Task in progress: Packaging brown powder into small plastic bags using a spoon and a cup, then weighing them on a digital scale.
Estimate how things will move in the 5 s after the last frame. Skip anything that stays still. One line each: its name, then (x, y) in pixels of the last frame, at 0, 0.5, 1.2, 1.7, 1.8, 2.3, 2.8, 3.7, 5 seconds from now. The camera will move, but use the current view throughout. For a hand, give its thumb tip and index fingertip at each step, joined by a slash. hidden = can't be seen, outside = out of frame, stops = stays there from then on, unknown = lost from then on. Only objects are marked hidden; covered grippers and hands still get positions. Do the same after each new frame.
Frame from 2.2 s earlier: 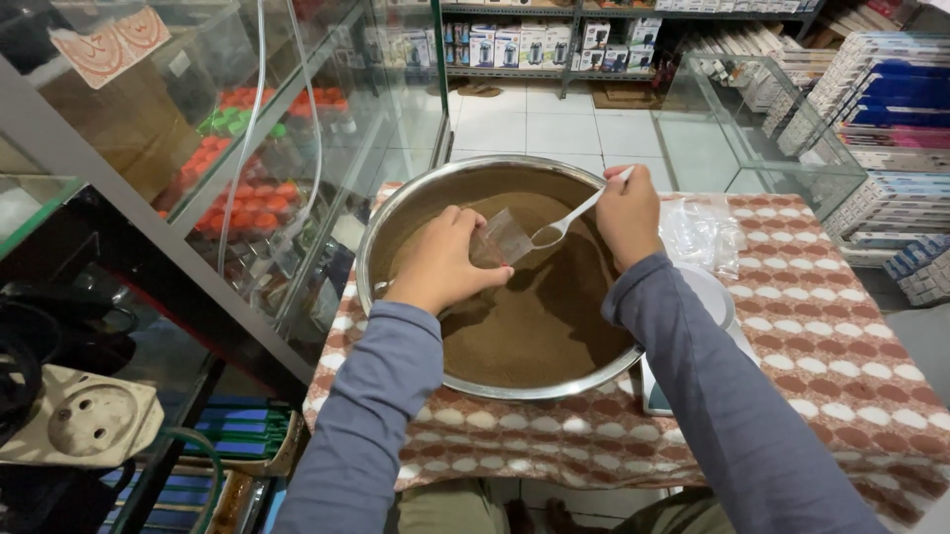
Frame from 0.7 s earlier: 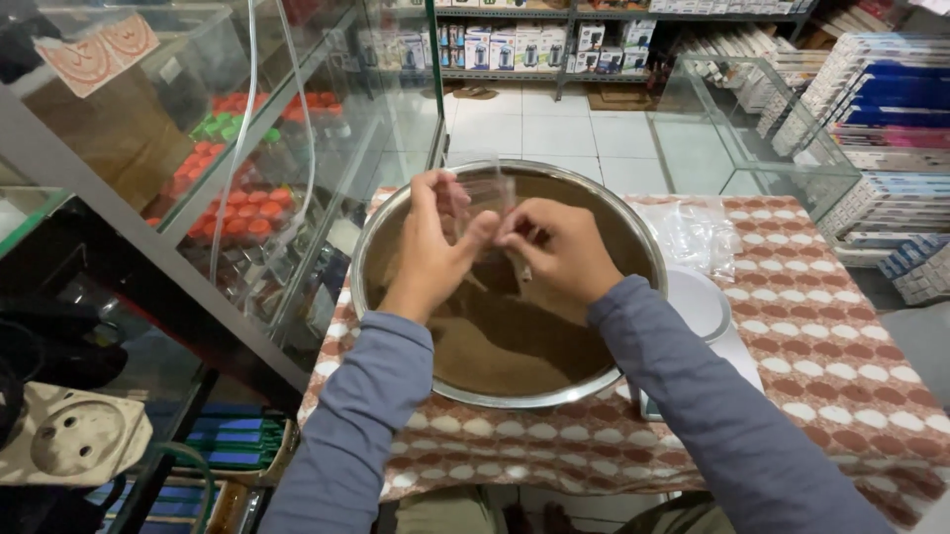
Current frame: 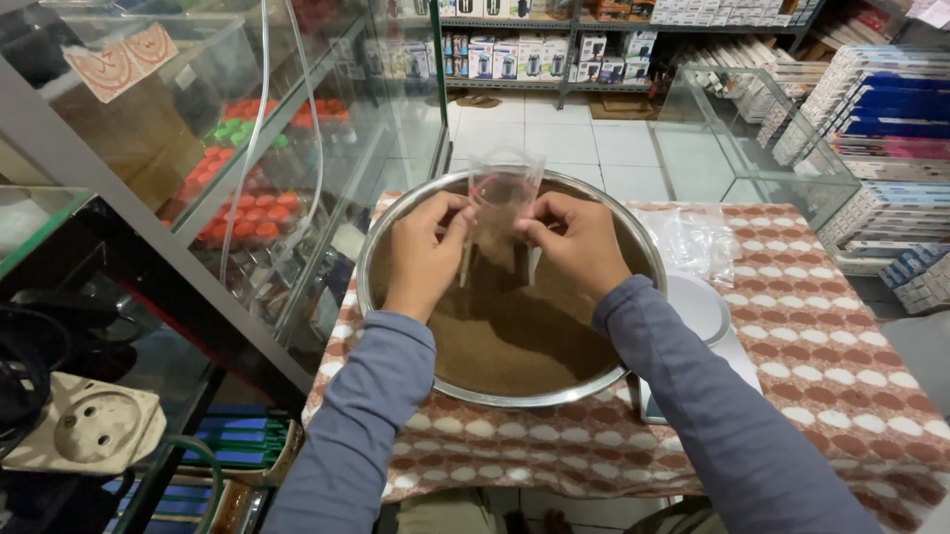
white plastic spoon: (536, 263) (536, 263) (536, 263) (540, 255) (545, 251) (546, 256) (578, 203) (584, 181) (581, 200)
small clear zip bag with brown powder: (500, 220) (494, 231) (483, 231) (465, 223) (473, 217) (472, 215) (488, 233) (487, 239) (495, 248)
left hand: (474, 208)/(473, 210) (463, 205)/(467, 205) (515, 230)/(466, 167) (502, 228)/(456, 181) (508, 236)/(466, 182) (498, 230)/(457, 186) (502, 265)/(469, 218) (504, 270)/(465, 221) (507, 283)/(479, 230)
right hand: (517, 221)/(525, 220) (523, 211)/(518, 216) (513, 222)/(503, 228) (536, 238)/(540, 237) (544, 222)/(553, 227) (558, 233)/(557, 237) (629, 179)/(622, 180) (642, 164)/(626, 168) (632, 178)/(622, 175)

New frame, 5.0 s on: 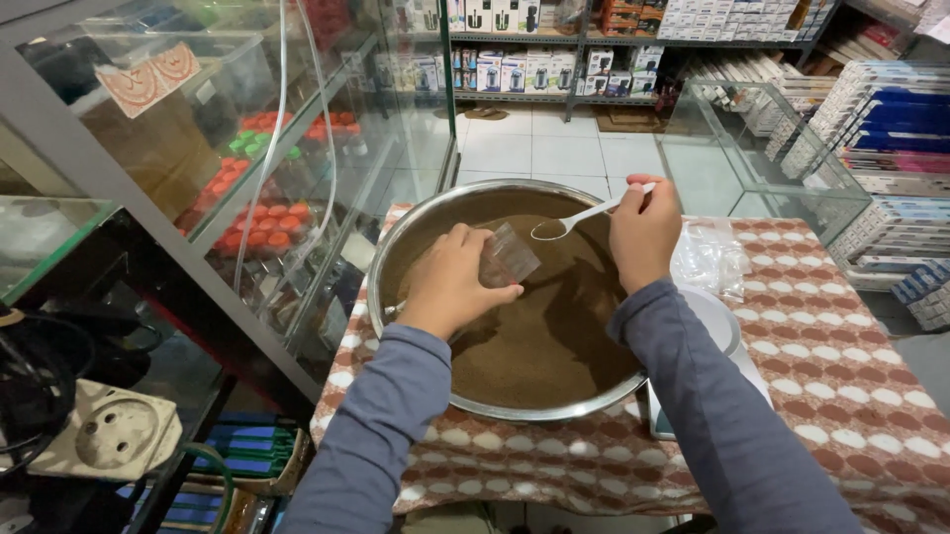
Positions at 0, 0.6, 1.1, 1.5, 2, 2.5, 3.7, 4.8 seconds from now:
white plastic spoon: (591, 212) (546, 205) (546, 266) stops
small clear zip bag with brown powder: (505, 258) (498, 256) (487, 244) (490, 241) (505, 239) (515, 235) (507, 252) (492, 245)
left hand: (516, 293)/(488, 241) (517, 281)/(480, 235) (519, 249)/(482, 195) (519, 244)/(465, 194) (471, 218)/(475, 219) (454, 229)/(486, 272) (490, 286)/(499, 271) (534, 262)/(476, 181)
right hand: (642, 190)/(632, 187) (602, 181)/(588, 187) (537, 239)/(544, 216) (508, 253)/(516, 249) (533, 226)/(535, 230) (552, 207)/(552, 216) (535, 219)/(536, 226) (504, 263)/(504, 257)

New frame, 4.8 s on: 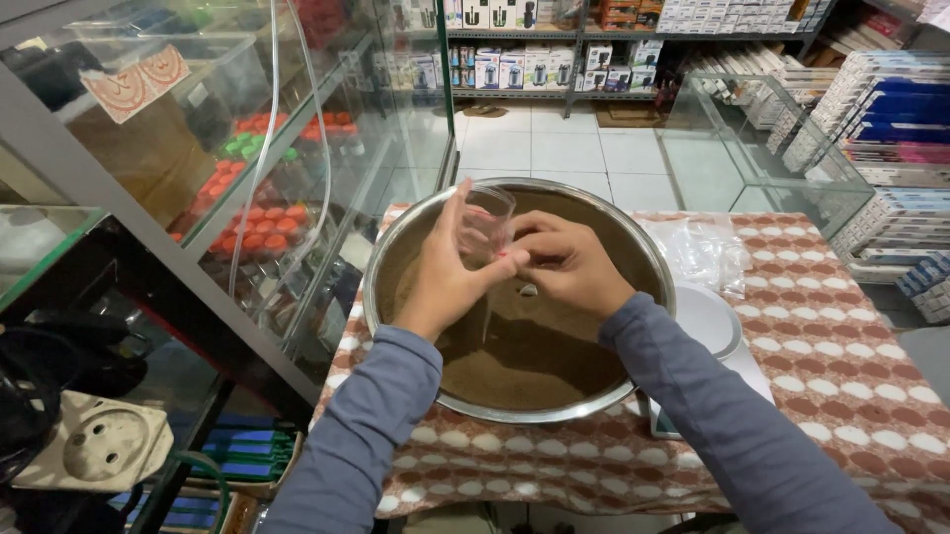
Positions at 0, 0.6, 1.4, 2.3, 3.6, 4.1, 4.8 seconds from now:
white plastic spoon: (530, 288) (550, 259) (568, 233) (549, 207) (569, 232) (548, 218) (546, 263)
small clear zip bag with brown powder: (488, 245) (471, 227) (494, 244) (498, 250) (496, 242) (505, 252) (469, 232)
left hand: (531, 261)/(471, 180) (508, 241)/(460, 191) (513, 276)/(473, 221) (523, 278)/(479, 238) (520, 272)/(475, 217) (529, 285)/(484, 233) (500, 238)/(458, 204)
right hand: (500, 263)/(501, 257) (550, 234)/(557, 239) (614, 200)/(606, 205) (602, 178)/(581, 187) (612, 198)/(603, 204) (585, 188)/(571, 185) (560, 232)/(548, 240)

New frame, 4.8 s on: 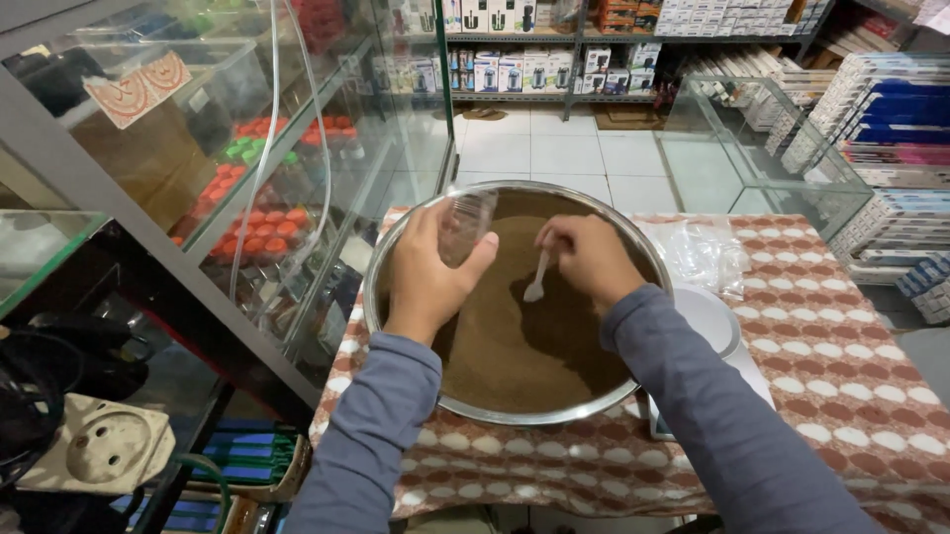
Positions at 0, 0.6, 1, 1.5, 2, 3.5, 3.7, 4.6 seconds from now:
white plastic spoon: (542, 266) (535, 275) (535, 275) (535, 275) (535, 275) (552, 270) (555, 267) (565, 222)
small clear zip bag with brown powder: (466, 234) (490, 239) (497, 242) (514, 221) (492, 243) (488, 237) (493, 246) (507, 264)
left hand: (496, 241)/(454, 207) (455, 210)/(458, 196) (469, 227)/(465, 232) (475, 245)/(473, 241) (511, 238)/(450, 187) (507, 269)/(468, 220) (507, 276)/(474, 229) (519, 298)/(486, 250)
right hand: (557, 235)/(545, 242) (517, 235)/(517, 230) (523, 235)/(528, 233) (551, 209)/(550, 216) (513, 244)/(518, 242) (561, 247)/(564, 254) (575, 235)/(579, 247) (611, 187)/(599, 194)

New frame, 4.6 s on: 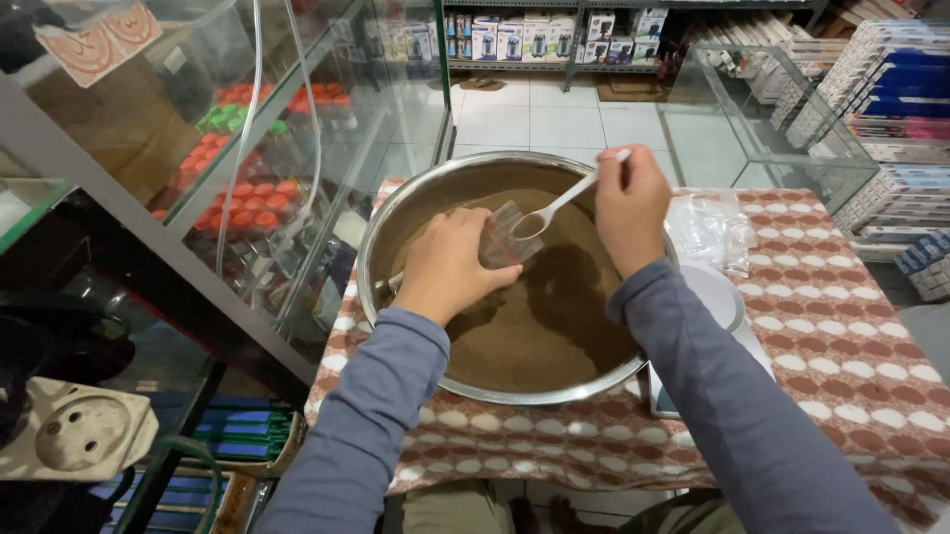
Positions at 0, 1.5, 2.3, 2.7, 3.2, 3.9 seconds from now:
white plastic spoon: (568, 194) (546, 242) stops
small clear zip bag with brown powder: (508, 239) (502, 217) (501, 222) (495, 224) (511, 215) (611, 158)
left hand: (520, 274)/(486, 224) (450, 180)/(465, 176) (460, 189)/(467, 196) (455, 185)/(459, 196) (484, 204)/(478, 190) (464, 212)/(465, 208)
right hand: (618, 157)/(605, 164) (521, 210)/(532, 209) (534, 189)/(534, 184) (537, 189)/(539, 196) (560, 168)/(557, 177) (665, 131)/(655, 152)

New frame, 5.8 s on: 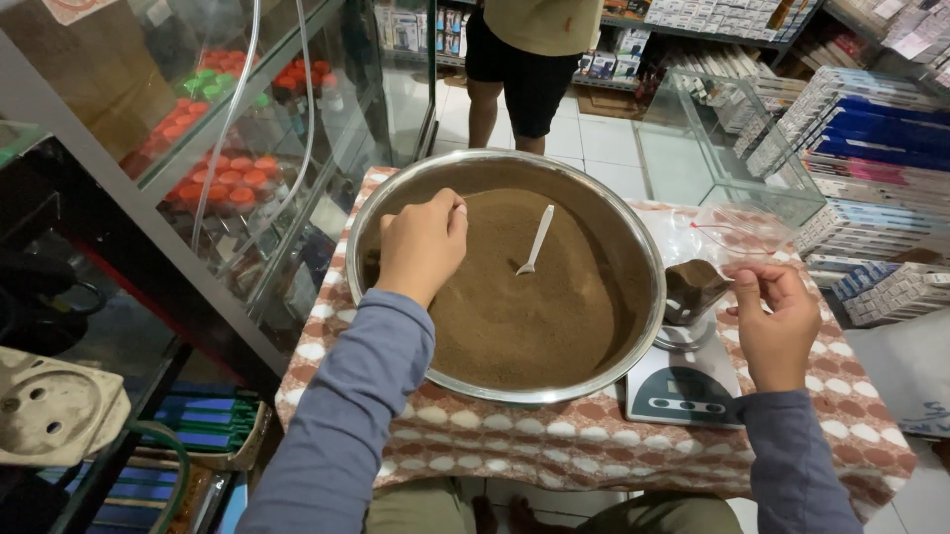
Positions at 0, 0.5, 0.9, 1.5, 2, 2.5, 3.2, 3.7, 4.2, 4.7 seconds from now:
small clear zip bag with brown powder: (696, 274) (695, 274) (697, 274) (588, 168) (518, 154) (525, 153) (511, 187) (499, 231) (497, 220) (480, 207)
left hand: (456, 208)/(459, 218) (456, 208)/(459, 218) (457, 208)/(458, 218) (491, 186)/(503, 228) (456, 199)/(444, 194) (458, 198)/(455, 200) (476, 231)/(484, 247) (483, 261)/(481, 279) (486, 252)/(485, 268) (522, 216)/(445, 136)
right hand: (742, 271)/(739, 272) (745, 268)/(741, 272) (752, 267)/(748, 269) (651, 147)/(642, 147) (561, 145)/(559, 158) (567, 146)/(563, 159) (549, 158)/(547, 163) (514, 189)/(510, 193) (524, 179)/(517, 172) (496, 210)/(502, 187)

